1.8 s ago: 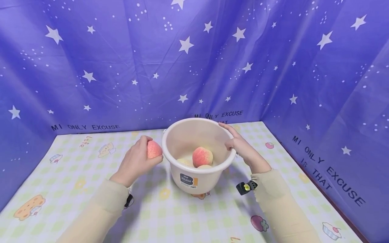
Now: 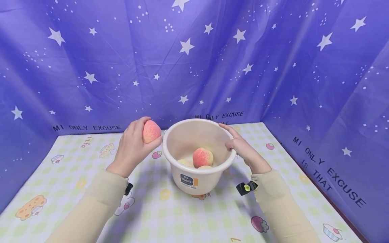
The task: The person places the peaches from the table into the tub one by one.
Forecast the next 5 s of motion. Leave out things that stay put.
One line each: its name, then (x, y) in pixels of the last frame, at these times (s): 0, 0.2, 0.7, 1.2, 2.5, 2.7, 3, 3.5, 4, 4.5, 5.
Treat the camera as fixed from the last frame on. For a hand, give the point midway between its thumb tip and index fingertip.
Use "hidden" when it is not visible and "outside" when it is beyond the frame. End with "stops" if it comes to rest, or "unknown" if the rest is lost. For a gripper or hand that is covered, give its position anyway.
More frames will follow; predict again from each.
pink and yellow peach: (151, 132) (151, 131) (153, 129) (157, 128) (169, 125) (171, 124) (174, 124) (179, 126) (184, 128) (189, 130) (194, 133)
left hand: (159, 129) (160, 128) (162, 126) (165, 124) (179, 122) (180, 121) (184, 121) (189, 124) (194, 127) (200, 128) (204, 132)

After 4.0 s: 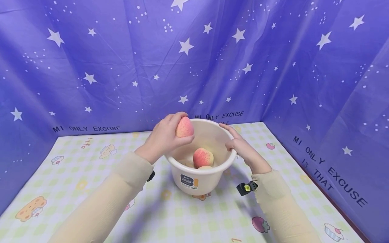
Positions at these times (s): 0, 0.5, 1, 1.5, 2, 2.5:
pink and yellow peach: (184, 128) (189, 130) (194, 133) (195, 137) (195, 138) (203, 158)
left hand: (194, 127) (199, 128) (204, 132) (206, 136) stops

